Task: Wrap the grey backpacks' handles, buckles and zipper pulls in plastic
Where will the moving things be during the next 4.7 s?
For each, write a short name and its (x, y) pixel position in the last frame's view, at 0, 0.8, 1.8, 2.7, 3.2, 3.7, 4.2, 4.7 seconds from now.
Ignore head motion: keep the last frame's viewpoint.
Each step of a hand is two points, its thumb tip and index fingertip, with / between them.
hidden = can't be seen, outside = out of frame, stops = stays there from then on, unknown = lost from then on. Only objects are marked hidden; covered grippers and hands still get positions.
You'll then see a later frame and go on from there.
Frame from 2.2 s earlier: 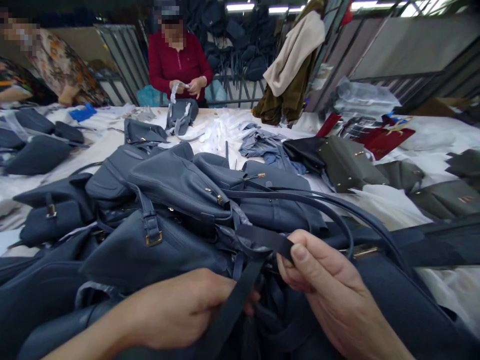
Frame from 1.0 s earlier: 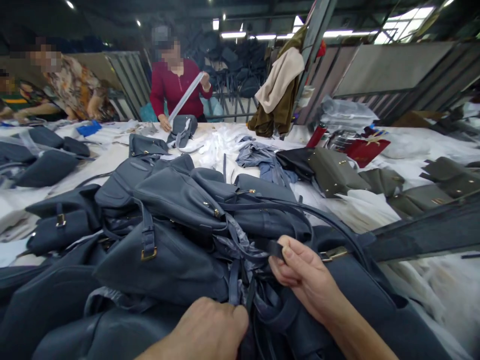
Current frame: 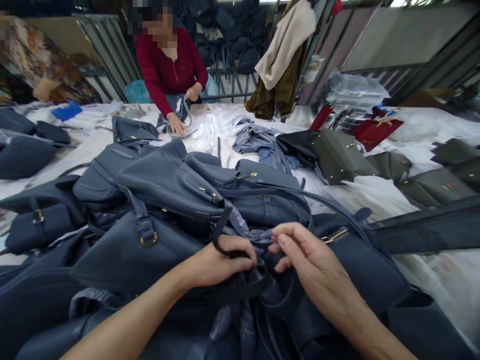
black webbing strap: (241, 268) (247, 271) (274, 264) (276, 288) (275, 288) (279, 300) (261, 290) hidden
left hand: (256, 264)/(260, 272) (257, 242)/(258, 252) (243, 258)/(246, 238) (254, 277)/(257, 275) (249, 281)/(245, 292) (266, 275)/(263, 284) (247, 257)/(252, 263) (261, 304)/(287, 281)
right hand: (276, 238)/(268, 241) (253, 263)/(248, 270) (249, 264)/(255, 275) (262, 290)/(268, 296) (259, 287)/(256, 284) (257, 282)/(258, 281) (291, 298)/(299, 334) unknown

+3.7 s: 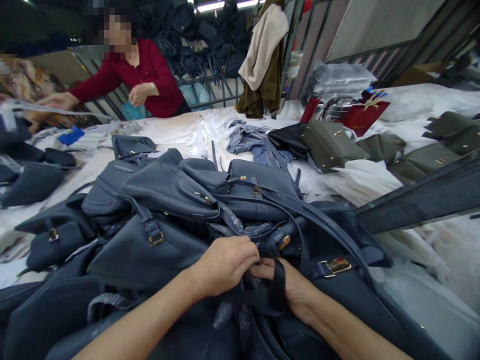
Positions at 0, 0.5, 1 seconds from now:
black webbing strap: (270, 285) (253, 277) hidden
left hand: (256, 263)/(256, 272) (241, 250)/(247, 256) (249, 287)/(271, 264)
right hand: (249, 270)/(251, 270) (272, 277)/(284, 310) unknown

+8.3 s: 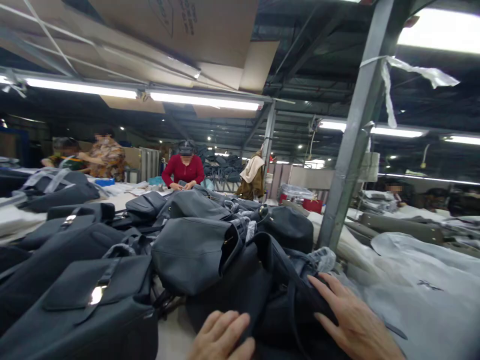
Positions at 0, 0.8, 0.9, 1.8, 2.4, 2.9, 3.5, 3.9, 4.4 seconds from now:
grey backpack with gold buckle: (197, 256) (197, 256) (197, 255) (212, 307) (183, 270) (175, 259) (178, 264) (171, 257) (169, 262)
left hand: (242, 349)/(250, 343) (181, 332)/(197, 321) unknown
right hand: (322, 307)/(306, 278) (214, 268)/(214, 250) (209, 281)/(208, 255) (268, 298)/(269, 303) (230, 234)/(232, 229) (205, 254)/(200, 241) (207, 255)/(217, 233) (200, 246)/(202, 223) (197, 251)/(198, 224)

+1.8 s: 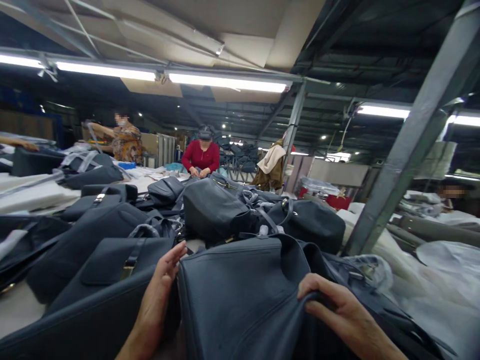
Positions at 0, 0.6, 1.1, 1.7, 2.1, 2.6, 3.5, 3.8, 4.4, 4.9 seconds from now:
grey backpack with gold buckle: (240, 298) (210, 256) (202, 245) (204, 250) (198, 243) (196, 247) (201, 251) (204, 252) (198, 252) (203, 247)
left hand: (164, 272)/(179, 248) (210, 248)/(207, 260) (201, 236)/(197, 251) (202, 237)/(196, 252) (207, 247)/(213, 251) (208, 249)/(213, 257) (237, 335)/(262, 319) (262, 276)/(279, 263) (233, 220)/(228, 230) (235, 256)/(244, 261)
right hand: (303, 299)/(304, 304) (263, 226)/(263, 220) (238, 245)/(232, 230) (235, 245)/(244, 223) (230, 236)/(229, 211) (227, 241)/(225, 212) (241, 228)/(230, 214) (304, 253)/(290, 251) (260, 246)/(255, 252) (263, 262)/(261, 255)

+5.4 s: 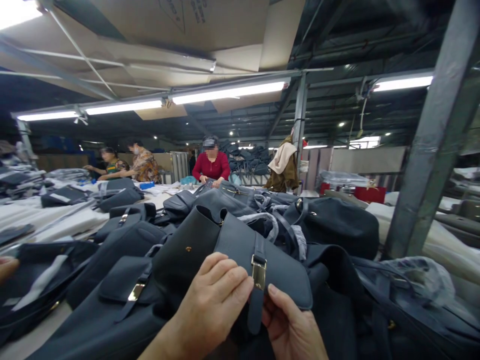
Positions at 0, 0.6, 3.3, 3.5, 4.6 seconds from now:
grey backpack with gold buckle: (214, 262) (216, 256) (210, 257) (205, 248) (216, 261)
left hand: (249, 290)/(258, 288) (259, 299)/(249, 304) (291, 336)/(291, 278) (268, 276)/(271, 269) (247, 283)/(268, 275)
right hand: (268, 284)/(267, 279) (265, 293)/(260, 293) unknown

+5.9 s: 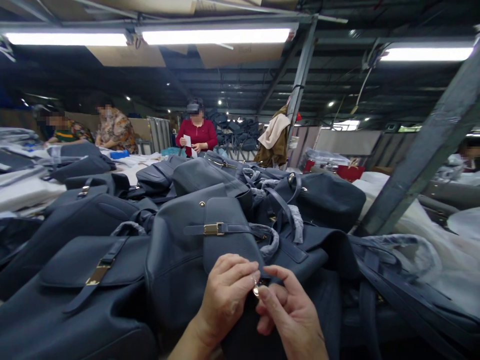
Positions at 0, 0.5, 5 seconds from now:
grey backpack with gold buckle: (199, 255) (196, 256) (233, 296)
left hand: (255, 282)/(263, 281) (248, 280)/(255, 285) (205, 209)/(205, 224)
right hand: (258, 284)/(259, 274) (261, 299)/(271, 312) (314, 276)/(290, 271)

